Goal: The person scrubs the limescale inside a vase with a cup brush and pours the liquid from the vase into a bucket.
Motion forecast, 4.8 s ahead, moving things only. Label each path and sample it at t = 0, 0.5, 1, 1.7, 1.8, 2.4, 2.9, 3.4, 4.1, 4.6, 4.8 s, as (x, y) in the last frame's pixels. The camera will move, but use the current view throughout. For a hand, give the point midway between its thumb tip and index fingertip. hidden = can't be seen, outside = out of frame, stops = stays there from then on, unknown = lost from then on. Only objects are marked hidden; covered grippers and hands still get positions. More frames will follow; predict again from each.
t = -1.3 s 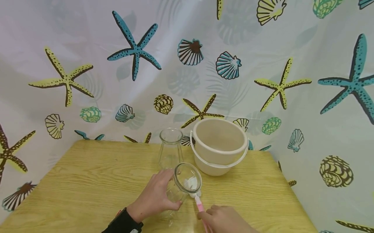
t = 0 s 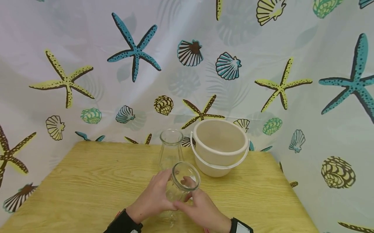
clear glass vase: (178, 188) (180, 185) (187, 157) (194, 136) (194, 135) (198, 134) (193, 135) (173, 141) (149, 152) (144, 157) (143, 158)
left hand: (183, 183) (184, 180) (192, 155) (198, 134) (198, 133) (201, 132) (195, 134) (175, 143) (151, 154) (145, 155) (143, 155)
right hand: (180, 185) (179, 179) (185, 157) (195, 136) (196, 135) (199, 133) (194, 135) (176, 138) (152, 146) (146, 151) (146, 152)

